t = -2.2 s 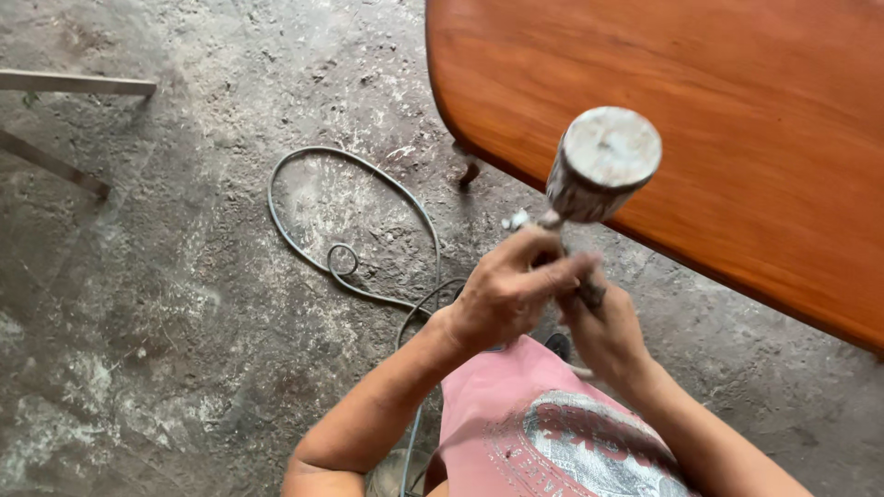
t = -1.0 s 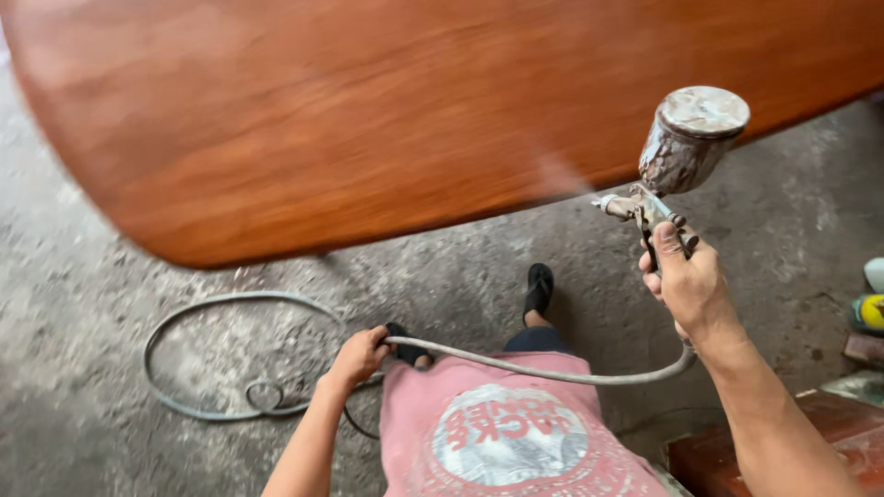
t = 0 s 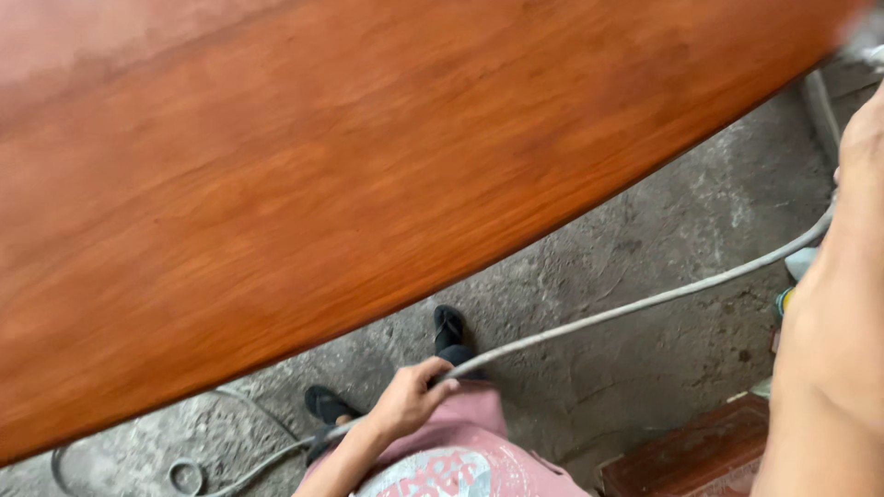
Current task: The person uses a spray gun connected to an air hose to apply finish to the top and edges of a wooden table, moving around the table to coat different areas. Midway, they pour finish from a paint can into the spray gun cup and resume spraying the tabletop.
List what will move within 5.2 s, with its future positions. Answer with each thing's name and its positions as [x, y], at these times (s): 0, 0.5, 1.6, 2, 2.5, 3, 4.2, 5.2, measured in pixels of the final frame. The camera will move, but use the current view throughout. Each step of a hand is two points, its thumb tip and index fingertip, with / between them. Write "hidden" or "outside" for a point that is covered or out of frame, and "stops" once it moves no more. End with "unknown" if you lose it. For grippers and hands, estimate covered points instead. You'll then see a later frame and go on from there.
metal spray gun with cup: [874, 58] [461, 258] outside [282, 288] [644, 152] outside [152, 289] [108, 256]
grey air hose: [532, 340] [311, 412] outside [247, 457] [474, 347] [577, 282] [154, 482] [191, 454]
left hand: [454, 385]/[450, 374] [251, 458]/[248, 450] outside [211, 485]/[215, 470] [418, 366]/[413, 360] [495, 318]/[487, 318] outside outside
right hand: [871, 57]/[835, 109] [454, 313]/[458, 328] [11, 435]/[59, 439] [289, 341]/[305, 351] [635, 202]/[622, 221] outside/[864, 49] [162, 337]/[193, 345] [121, 310]/[163, 321]

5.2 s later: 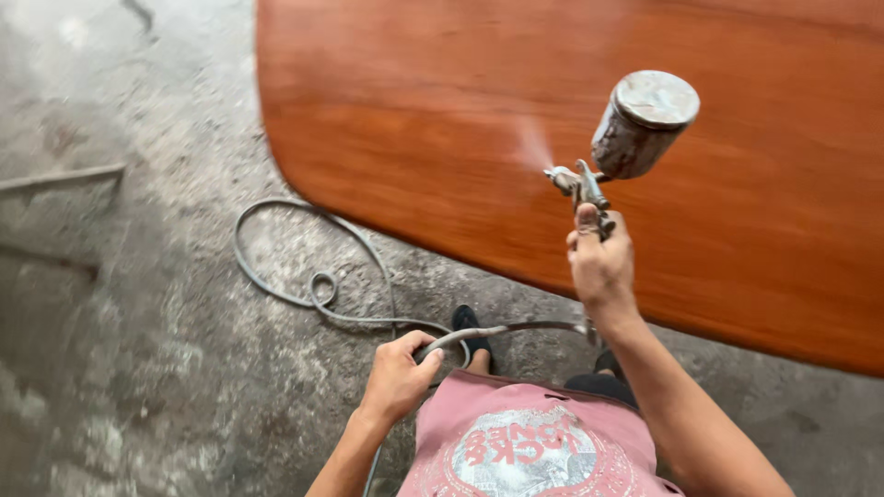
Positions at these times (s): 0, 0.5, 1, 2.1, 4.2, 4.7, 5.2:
metal spray gun with cup: [615, 159] outside outside [625, 144] outside outside outside
grey air hose: [477, 333] [802, 408] outside [443, 318] outside outside [593, 293]
left hand: [440, 353]/[437, 348] [750, 400]/[730, 391] [859, 419]/[838, 415] [414, 359]/[414, 357] outside [880, 395]/[853, 392] [543, 329]/[534, 321]
right hand: [588, 206]/[580, 230] outside outside [613, 178]/[594, 202] outside outside [875, 139]/[830, 179]

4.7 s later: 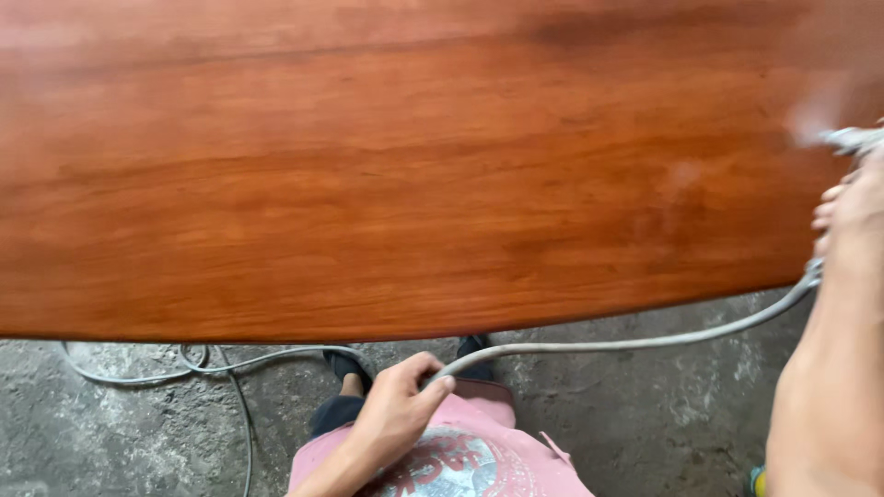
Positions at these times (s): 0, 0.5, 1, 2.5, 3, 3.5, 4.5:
metal spray gun with cup: [856, 141] [373, 123] outside outside [50, 67] [532, 59] hidden
grey air hose: [532, 348] [104, 390] outside outside [120, 391] [406, 351] [434, 336]
left hand: [451, 383]/[444, 384] [41, 452]/[48, 441] outside outside [54, 463]/[58, 442] [343, 400]/[336, 381] [393, 378]/[385, 362]
right hand: [876, 142]/[841, 175] [369, 144]/[373, 185] outside outside [56, 93]/[91, 127] [528, 88]/[522, 124] unknown

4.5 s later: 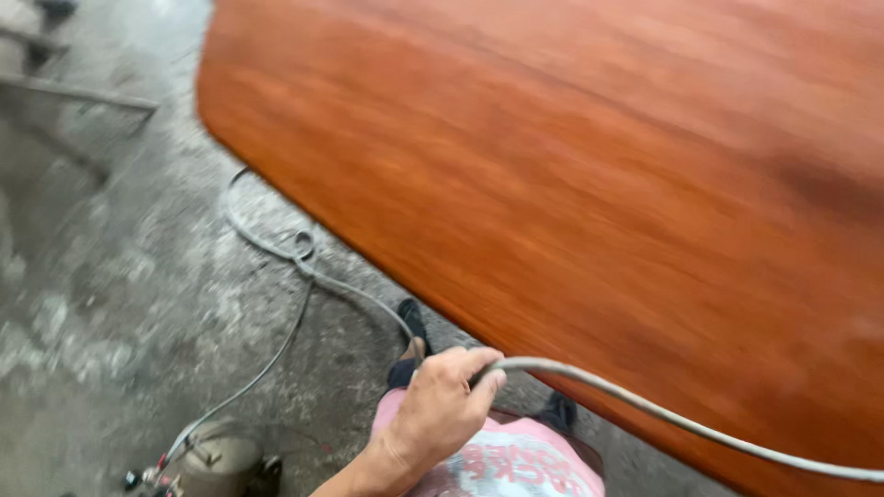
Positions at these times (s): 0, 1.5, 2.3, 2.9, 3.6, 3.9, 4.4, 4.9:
grey air hose: [552, 366] [200, 155] [660, 430] outside outside outside outside [502, 446]
left hand: [498, 374]/[496, 357] [143, 182]/[148, 167] [588, 413]/[582, 397] outside outside outside outside/[592, 494] [481, 451]/[470, 445]

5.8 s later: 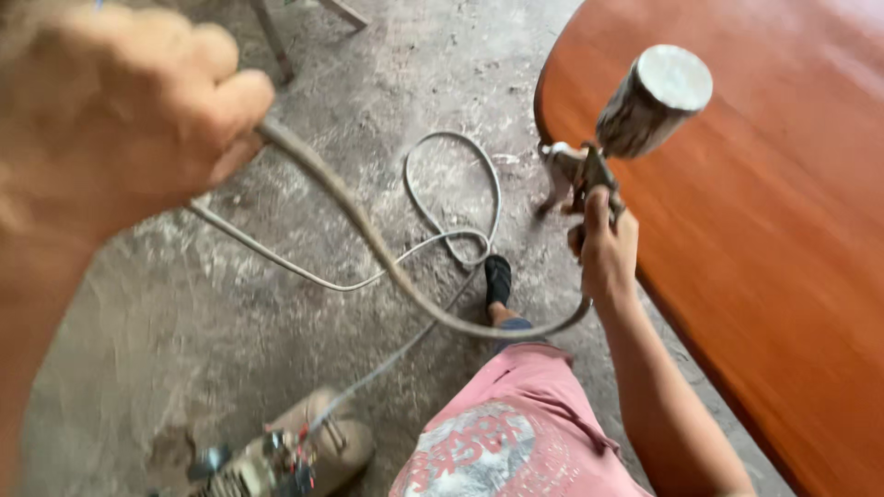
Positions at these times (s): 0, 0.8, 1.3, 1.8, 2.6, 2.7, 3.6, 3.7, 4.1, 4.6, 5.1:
metal spray gun with cup: [619, 138] outside outside outside outside outside outside outside outside outside outside
grey air hose: [373, 242] [357, 41] outside outside outside outside outside outside outside outside outside
left hand: [239, 126]/[194, 123] outside outside outside outside outside outside outside outside outside outside
right hand: [602, 192]/[573, 204] outside outside outside outside outside outside outside outside outside outside

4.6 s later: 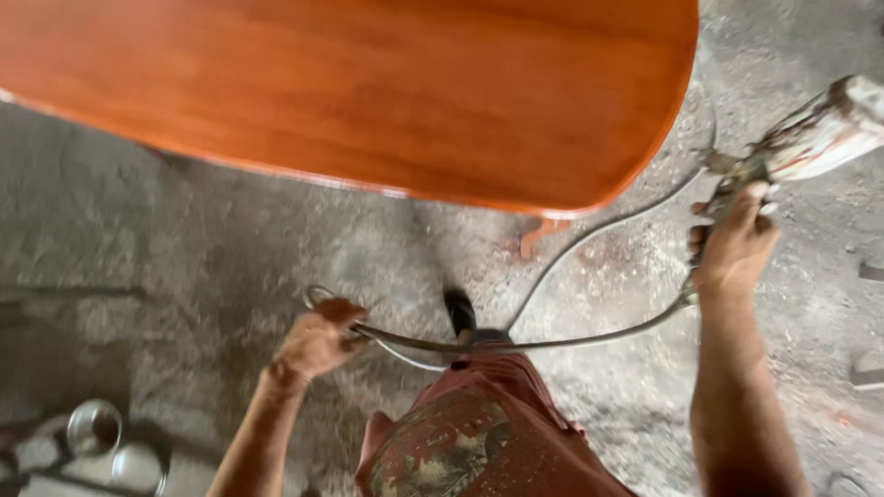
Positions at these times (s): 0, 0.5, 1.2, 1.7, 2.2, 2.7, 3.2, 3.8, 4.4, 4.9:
metal spray gun with cup: [773, 159] [819, 53] outside outside outside outside outside [471, 24] [668, 132] [402, 44]
grey air hose: [442, 347] [494, 231] [215, 186] [93, 186] outside [19, 140] [107, 159] [301, 208] [340, 243] [188, 216]
left hand: [369, 334]/[366, 321] [410, 244]/[410, 231] [139, 197]/[137, 187] [46, 195]/[29, 190] outside outside [66, 158]/[70, 160] [252, 205]/[255, 202] [274, 250]/[284, 238] [148, 188]/[143, 175]
right hand: [757, 188]/[722, 199] [810, 35]/[772, 61] outside/[415, 17] outside outside outside outside/[171, 4] [457, 38]/[453, 76] [668, 116]/[653, 126] [394, 63]/[391, 93]

